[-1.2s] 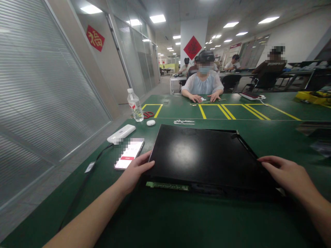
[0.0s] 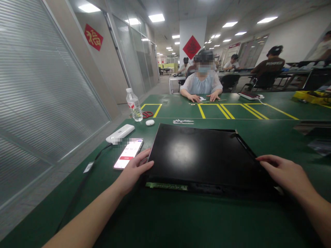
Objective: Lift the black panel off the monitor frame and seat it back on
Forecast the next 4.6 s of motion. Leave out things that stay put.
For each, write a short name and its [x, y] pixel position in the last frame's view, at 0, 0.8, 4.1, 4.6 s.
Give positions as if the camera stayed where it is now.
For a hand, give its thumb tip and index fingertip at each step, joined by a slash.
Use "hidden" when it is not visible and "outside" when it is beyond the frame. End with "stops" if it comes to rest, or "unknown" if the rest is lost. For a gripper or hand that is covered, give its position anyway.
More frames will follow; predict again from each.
left hand: [156, 160]/[157, 149] [154, 161]/[156, 145] [162, 192]/[169, 171] [161, 193]/[169, 171]

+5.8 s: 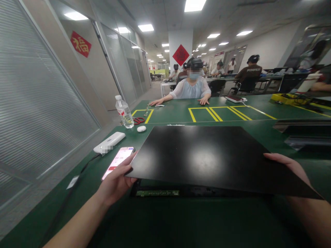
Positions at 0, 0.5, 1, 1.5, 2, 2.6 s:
flat black panel: [207, 157] [193, 155] [182, 151] [183, 151] [190, 154] [191, 157]
left hand: [134, 165]/[140, 154] [125, 161]/[130, 151] [125, 160]/[128, 148] [132, 161]/[136, 148] [139, 166]/[142, 151] [141, 166]/[144, 152]
right hand: [260, 160]/[258, 154] [245, 164]/[238, 153] [247, 157]/[241, 150] [246, 157]/[242, 150] [246, 157]/[245, 152] [243, 157]/[243, 154]

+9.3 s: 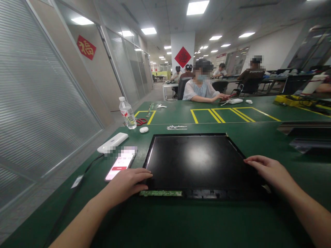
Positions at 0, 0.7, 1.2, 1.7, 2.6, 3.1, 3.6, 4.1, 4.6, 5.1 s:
left hand: [144, 186]/[154, 178] [146, 183]/[153, 175] [145, 171]/[146, 163] [143, 170]/[149, 164] [145, 164]/[147, 157] [144, 167]/[145, 156] [147, 164]/[143, 156] [153, 171]/[148, 157] [147, 162]/[151, 157] [150, 167]/[152, 157]

